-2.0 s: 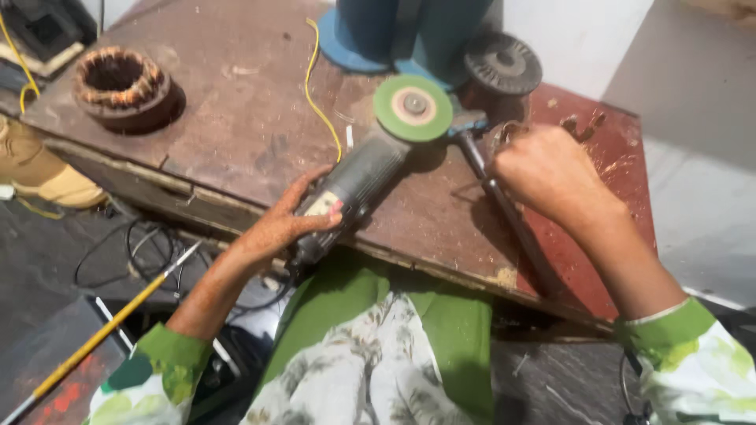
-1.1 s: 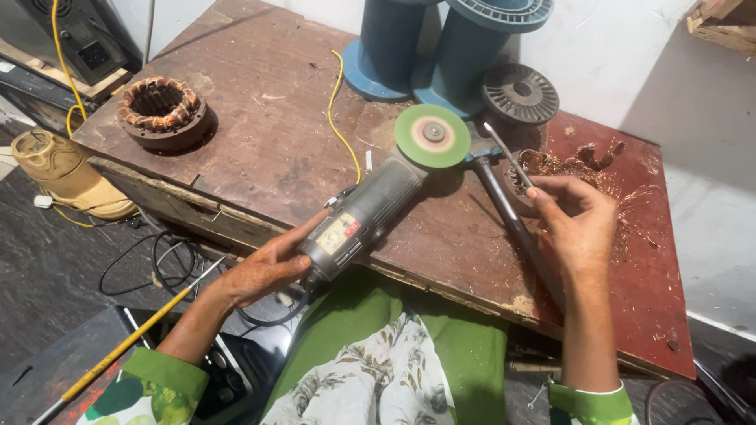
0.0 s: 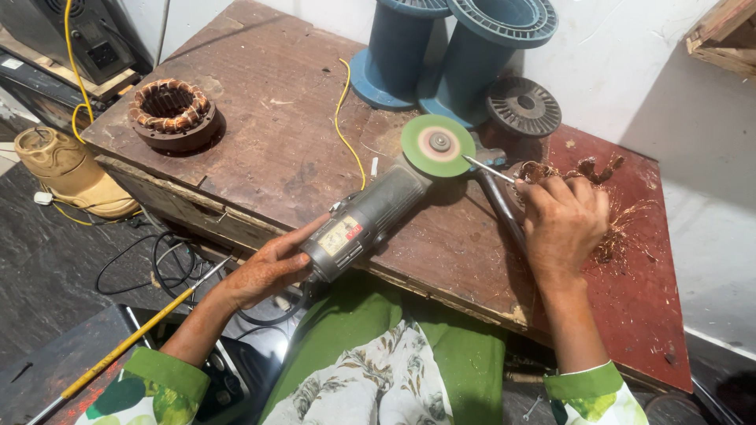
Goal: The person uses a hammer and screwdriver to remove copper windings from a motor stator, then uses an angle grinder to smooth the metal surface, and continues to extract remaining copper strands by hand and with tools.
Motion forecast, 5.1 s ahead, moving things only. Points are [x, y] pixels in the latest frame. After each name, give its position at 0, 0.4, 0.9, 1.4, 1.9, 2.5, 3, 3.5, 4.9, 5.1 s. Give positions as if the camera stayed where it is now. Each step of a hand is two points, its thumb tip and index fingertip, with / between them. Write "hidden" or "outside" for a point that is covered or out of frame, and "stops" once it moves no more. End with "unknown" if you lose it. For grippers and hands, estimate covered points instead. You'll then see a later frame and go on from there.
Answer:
green-handled screwdriver: [521, 185] [521, 186] [524, 186] [523, 185] [522, 188] [545, 172] [534, 166] [547, 140] [519, 103] [518, 102]
left hand: [307, 258]/[325, 218] [307, 257]/[325, 219] [306, 257]/[324, 218] [307, 257]/[323, 217] [305, 257]/[323, 218] [281, 270]/[322, 230] [266, 246]/[311, 223] [302, 220]/[314, 188] [382, 225]/[351, 183] [383, 226]/[351, 184]
right hand: [526, 185]/[527, 188] [526, 183]/[525, 187] [529, 191]/[532, 182] [527, 191]/[524, 186] [525, 190]/[524, 184] [548, 177]/[548, 165] [535, 174]/[537, 162] [556, 153]/[550, 145] [531, 116]/[529, 121] [533, 118]/[538, 121]

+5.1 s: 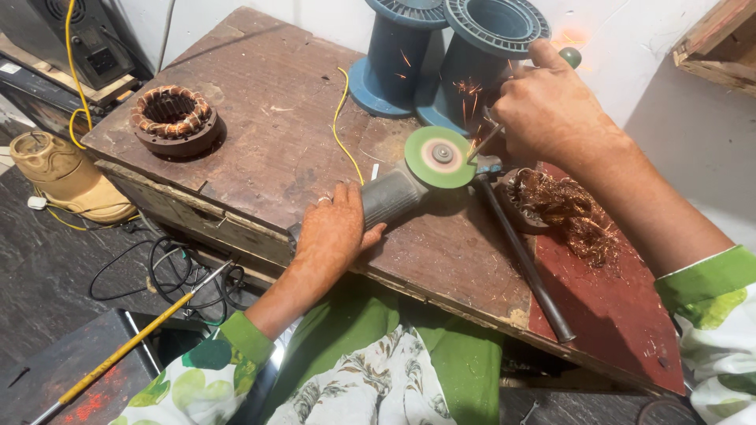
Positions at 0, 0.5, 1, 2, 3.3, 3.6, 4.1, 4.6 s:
green-handled screwdriver: [514, 111] [517, 119] [525, 159] [528, 184] [533, 189] [525, 177] stops
right hand: [529, 127]/[533, 130] [520, 136]/[531, 139] [529, 166]/[522, 158] [534, 180]/[537, 187] [536, 183]/[536, 193] [527, 180]/[532, 180] [536, 177]/[532, 175] [542, 178]/[534, 182]

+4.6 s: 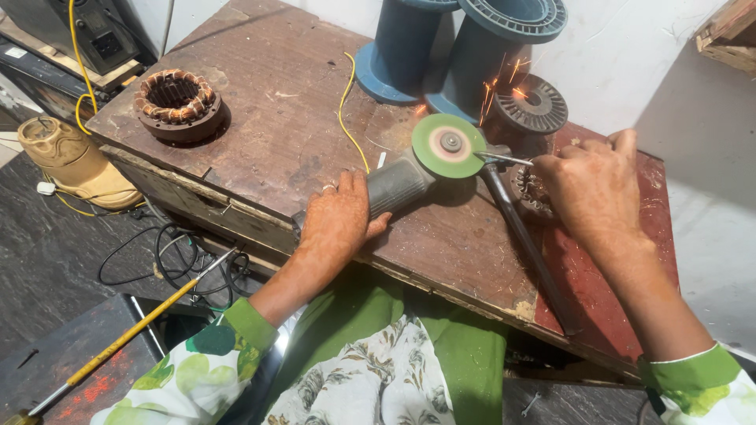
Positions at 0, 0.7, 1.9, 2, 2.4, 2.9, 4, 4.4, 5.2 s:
angle grinder with green disc: [395, 185] [395, 186] [395, 185] [395, 186] [394, 186] [394, 185] [394, 187] [365, 167] [294, 88]
green-handled screwdriver: [537, 164] [538, 131] [534, 129] [535, 129] [540, 134] [541, 150] [530, 183] [520, 171] [473, 200]
left hand: [387, 220]/[356, 179] [389, 221]/[356, 177] [389, 220]/[356, 176] [389, 220]/[356, 176] [389, 220]/[356, 176] [389, 220]/[356, 176] [388, 222]/[357, 176] [364, 197]/[331, 154] [310, 105]/[265, 72]
right hand: [553, 168]/[545, 172] [551, 129]/[545, 137] [540, 130]/[546, 138] [541, 135]/[548, 141] [546, 134]/[548, 146] [554, 154]/[549, 161] [545, 204]/[541, 199] [528, 179]/[524, 173] [468, 203]/[477, 197]

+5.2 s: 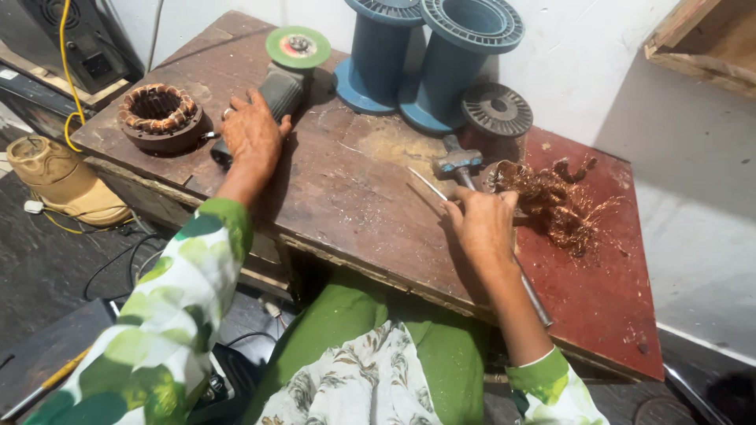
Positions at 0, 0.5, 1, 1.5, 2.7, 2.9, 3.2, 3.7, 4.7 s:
green-handled screwdriver: [448, 202] [441, 199] [449, 196] [449, 192] [506, 233] [509, 235] [527, 259] [532, 274] [486, 217]
left hand: [291, 116]/[246, 86] [363, 143]/[341, 122] [447, 171]/[447, 163] [445, 155]/[449, 150] [523, 199]/[531, 194] [532, 205]/[540, 199] [562, 229]/[569, 223] [577, 206]/[590, 237] [496, 139]/[501, 187]
right hand: [443, 205]/[451, 199] [436, 197]/[443, 193] [445, 205]/[456, 196] [440, 215]/[461, 191] [514, 260]/[511, 252] [518, 268]/[517, 251] [511, 295]/[517, 257] [524, 296]/[546, 274] [484, 237]/[489, 236]

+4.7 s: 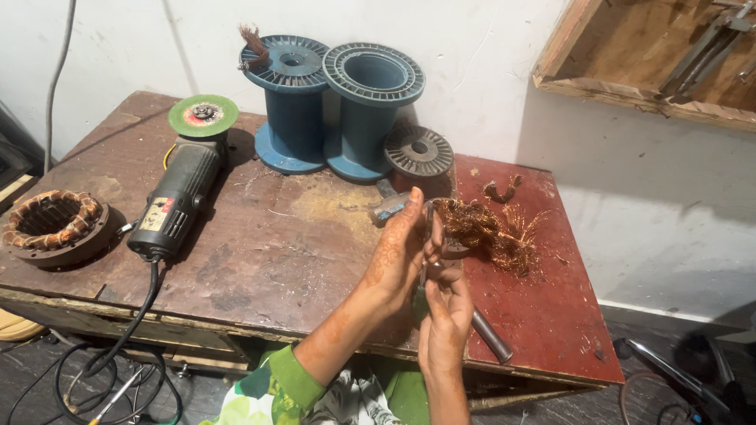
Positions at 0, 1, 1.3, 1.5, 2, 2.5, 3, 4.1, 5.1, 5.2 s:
green-handled screwdriver: [425, 266] [419, 281] [417, 283] [420, 277] [558, 294] [590, 316] [578, 327] [484, 245] [435, 266] [432, 260]
partly stripped motor stator: [454, 227] [454, 227] [454, 227] [454, 227] [446, 222] [443, 223] [443, 223] [421, 269] [435, 169] [432, 168]
left hand: [414, 194]/[430, 238] [406, 198]/[403, 252] [403, 205]/[406, 254] [384, 184]/[386, 226] [457, 264]/[452, 240] [442, 254]/[447, 243] [452, 257]/[440, 237] [450, 218]/[432, 235] [443, 150]/[423, 143] [437, 152]/[423, 148]
right hand: [429, 283]/[435, 278] [430, 287]/[434, 281] [429, 288]/[434, 281] [423, 295]/[432, 277] [581, 304]/[603, 299] [621, 336]/[637, 343] [607, 348]/[624, 353] [471, 258]/[451, 236] [465, 180]/[426, 190] [460, 179]/[427, 187]

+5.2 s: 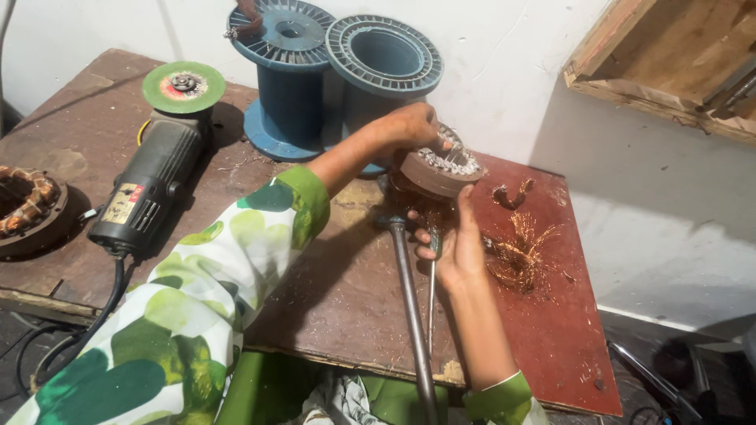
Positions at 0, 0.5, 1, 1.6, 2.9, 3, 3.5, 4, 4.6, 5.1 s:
green-handled screwdriver: [432, 272] [448, 264] [455, 274] hidden [612, 406] [613, 405] [551, 177] [521, 70] [578, 116] [520, 79]
right hand: [473, 187]/[433, 189] [477, 178]/[454, 184] [473, 190]/[449, 198] [385, 332]/[358, 287] outside/[307, 392] [328, 417]/[314, 379] [319, 323]/[311, 297] [495, 46]/[488, 43] [662, 57]/[652, 52] outside/[562, 40]

